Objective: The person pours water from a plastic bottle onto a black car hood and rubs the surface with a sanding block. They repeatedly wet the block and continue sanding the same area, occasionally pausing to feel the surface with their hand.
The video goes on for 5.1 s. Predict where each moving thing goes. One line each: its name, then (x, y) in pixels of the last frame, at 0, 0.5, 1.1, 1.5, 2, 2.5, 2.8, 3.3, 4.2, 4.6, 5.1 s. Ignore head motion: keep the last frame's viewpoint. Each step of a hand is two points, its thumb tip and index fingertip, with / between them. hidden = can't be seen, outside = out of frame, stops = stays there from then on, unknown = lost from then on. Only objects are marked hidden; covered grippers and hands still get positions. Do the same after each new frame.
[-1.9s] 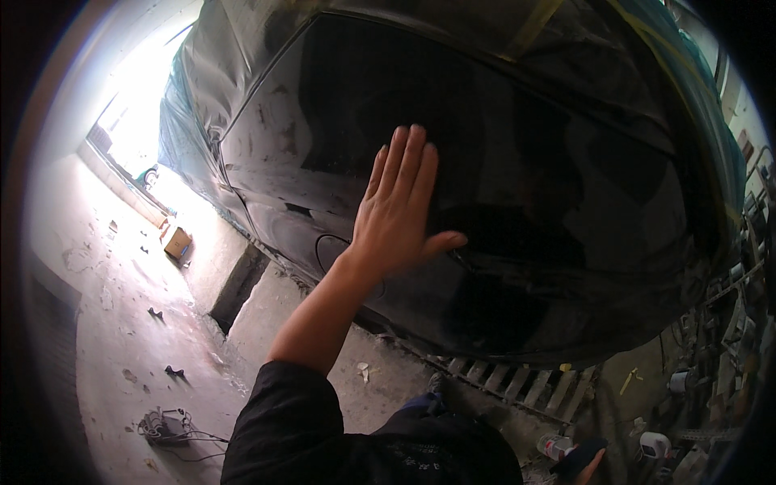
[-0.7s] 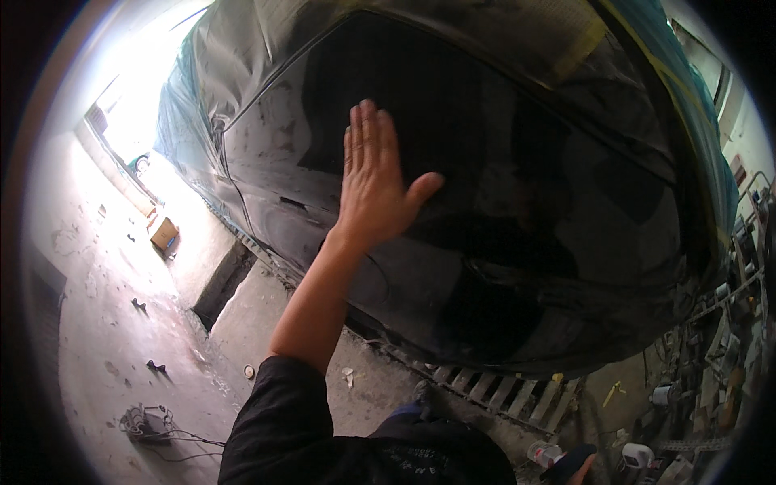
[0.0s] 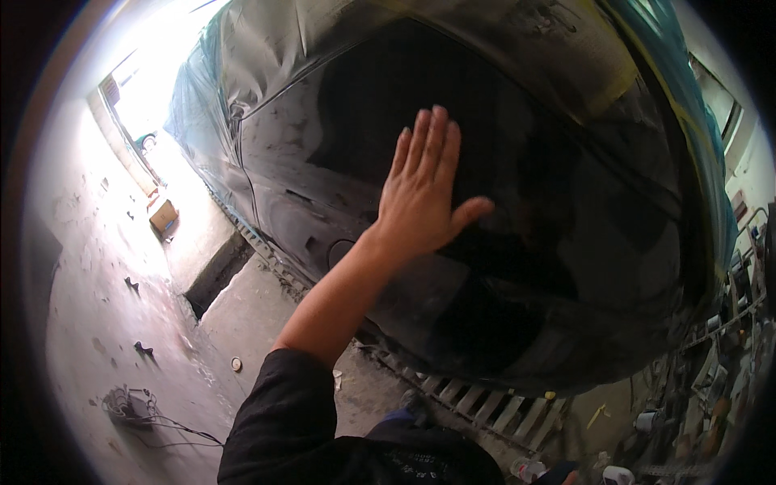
clear plastic water bottle: (526, 469) (528, 470) (524, 471) (522, 468) (520, 467) (521, 469) (524, 470) (526, 473) (459, 472) (447, 449) (361, 394)
dark sanding block: (557, 474) (560, 469) (549, 476) (545, 477) (540, 478) (540, 480) (544, 477) (545, 478) outside (452, 475) (350, 427)
left hand: (490, 208)/(450, 124) (443, 170)/(395, 105) (487, 257)/(455, 164) (510, 233)/(485, 135) (514, 246)/(503, 148) (505, 301)/(509, 210) (549, 304)/(560, 215) (497, 255)/(468, 164) (406, 370)/(429, 307) (439, 422)/(437, 443) (350, 376)/(370, 387)
right hand: (572, 475)/(566, 464) (573, 453)/(569, 451) (571, 464)/(564, 463) (571, 467)/(560, 467) (567, 470)/(555, 465) (568, 471)/(554, 467) (572, 467)/(557, 464) (572, 468)/(560, 465) (506, 479)/(496, 474) (466, 460)/(474, 451) (357, 426)/(366, 392)

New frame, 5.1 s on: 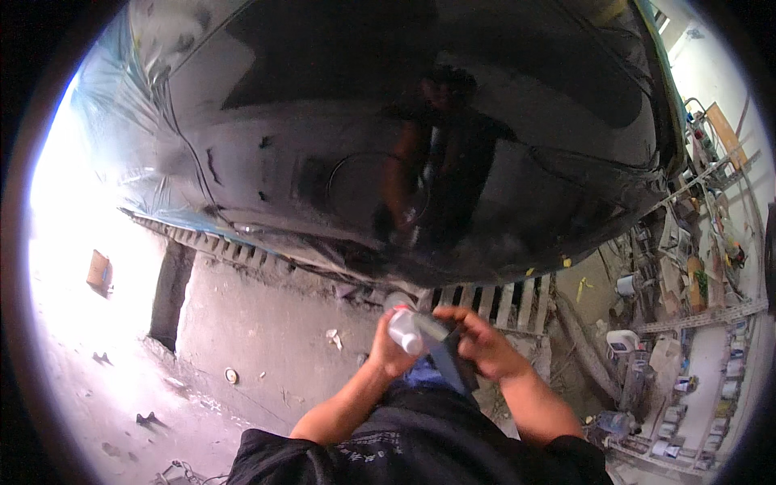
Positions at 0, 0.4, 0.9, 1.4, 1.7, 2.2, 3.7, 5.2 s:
clear plastic water bottle: (404, 325) (309, 340) (303, 344) (274, 318) (234, 229) outside outside outside
dark sanding block: (446, 353) (407, 333) (382, 347) (434, 334) (531, 243) (549, 100) (535, 94) (535, 90)
left hand: (384, 310)/(410, 313) (289, 330)/(310, 326) (280, 334)/(302, 330) (249, 310)/(267, 301) (212, 235)/(227, 206) outside outside outside
right hand: (463, 344)/(437, 309) (438, 291)/(384, 294) (389, 321)/(378, 311) (426, 346)/(443, 317) (514, 277)/(536, 230) (545, 136)/(542, 91) (540, 130)/(525, 80) (537, 120)/(523, 74)

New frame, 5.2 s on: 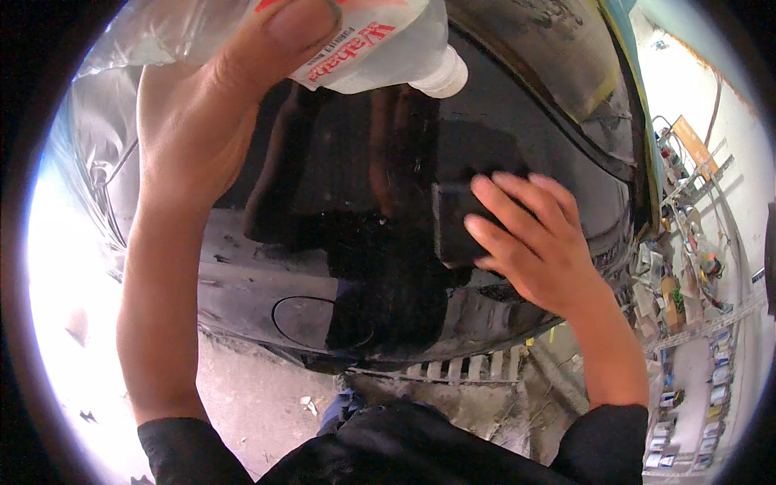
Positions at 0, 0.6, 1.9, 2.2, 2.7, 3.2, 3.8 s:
dark sanding block: (485, 223) (450, 149) (452, 246) (438, 227) (468, 238) (445, 169) (495, 234)
left hand: (229, 38)/(260, 9) (319, 6)/outside unknown
right hand: (487, 253)/(469, 214) (458, 209)/(437, 155) (447, 268)/(430, 235) (435, 250)/(419, 217) (467, 267)/(450, 223) (459, 231)/(441, 177) (490, 258)/(475, 211)

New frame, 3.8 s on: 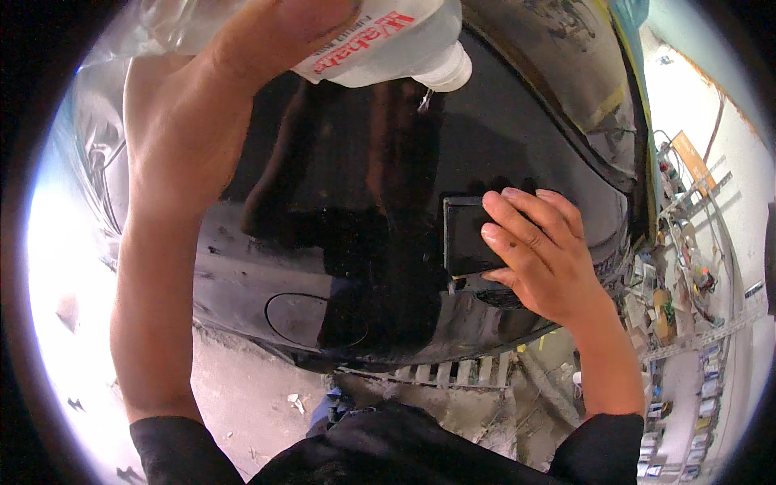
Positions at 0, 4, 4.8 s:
clear plastic water bottle: (291, 29) hidden (265, 31)
dark sanding block: (492, 236) (418, 170) (414, 183)
right hand: (486, 260)/(474, 213) (421, 232)/(406, 176) (428, 242)/(402, 185)

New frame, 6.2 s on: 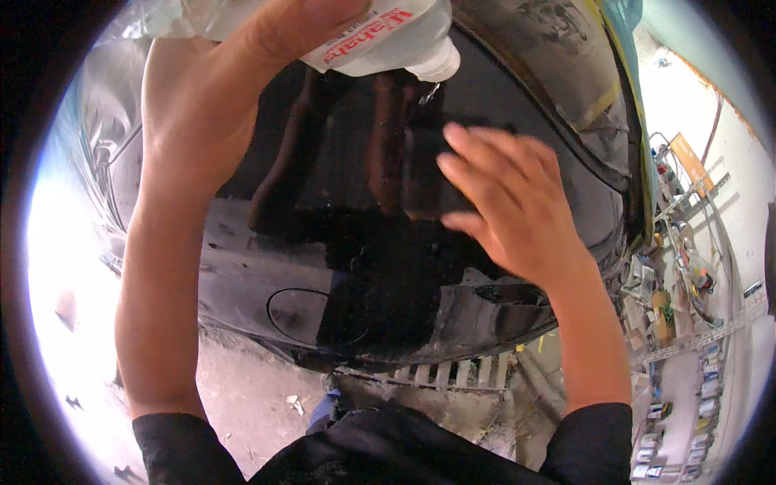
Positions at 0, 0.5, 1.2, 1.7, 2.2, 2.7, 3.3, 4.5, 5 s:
clear plastic water bottle: (289, 19) (268, 21) stops
dark sanding block: (461, 173) (427, 161) (415, 158) (420, 177) (453, 238) (450, 171) (473, 222) (444, 237) (439, 204)
left hand: (347, 11)/outside (334, 4)/outside (305, 37)/outside (357, 22)/outside (344, 22)/outside (341, 15)/outside (388, 8)/outside (251, 30)/(252, 33) (278, 21)/(274, 12)
right hand: (459, 227)/(449, 174) (434, 222)/(419, 166) (416, 220)/(401, 164) (417, 228)/(403, 179) (445, 265)/(433, 219) (450, 230)/(438, 173) (464, 253)/(455, 201) (434, 268)/(425, 223) (431, 247)/(423, 196)

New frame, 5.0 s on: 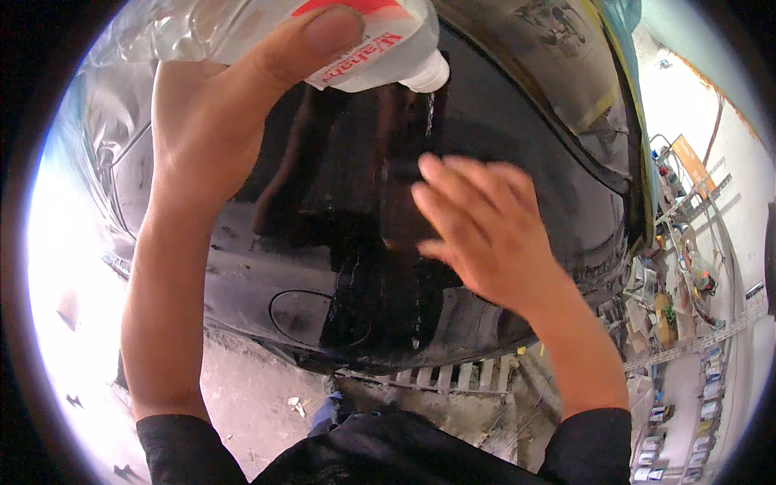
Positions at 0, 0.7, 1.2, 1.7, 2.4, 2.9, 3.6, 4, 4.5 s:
clear plastic water bottle: (272, 30) (269, 34) (276, 24) (258, 28) (270, 20) (317, 291) (359, 393) (449, 397) (514, 414)
dark sanding block: (436, 206) (471, 224) (447, 166) (441, 209) (433, 152) (630, 299) (524, 407) (518, 415) (541, 427)
left hand: (276, 30)/(273, 21) (293, 26)/(260, 1) (303, 25)/outside (323, 28)/outside (287, 3)/outside unknown
right hand: (429, 249)/(420, 198) (464, 252)/(453, 201) (449, 225)/(438, 168) (438, 249)/(425, 198) (433, 204)/(422, 140) (612, 343)/(650, 309) (543, 393)/(522, 386) (545, 402)/(507, 390) (568, 420)/(545, 401)

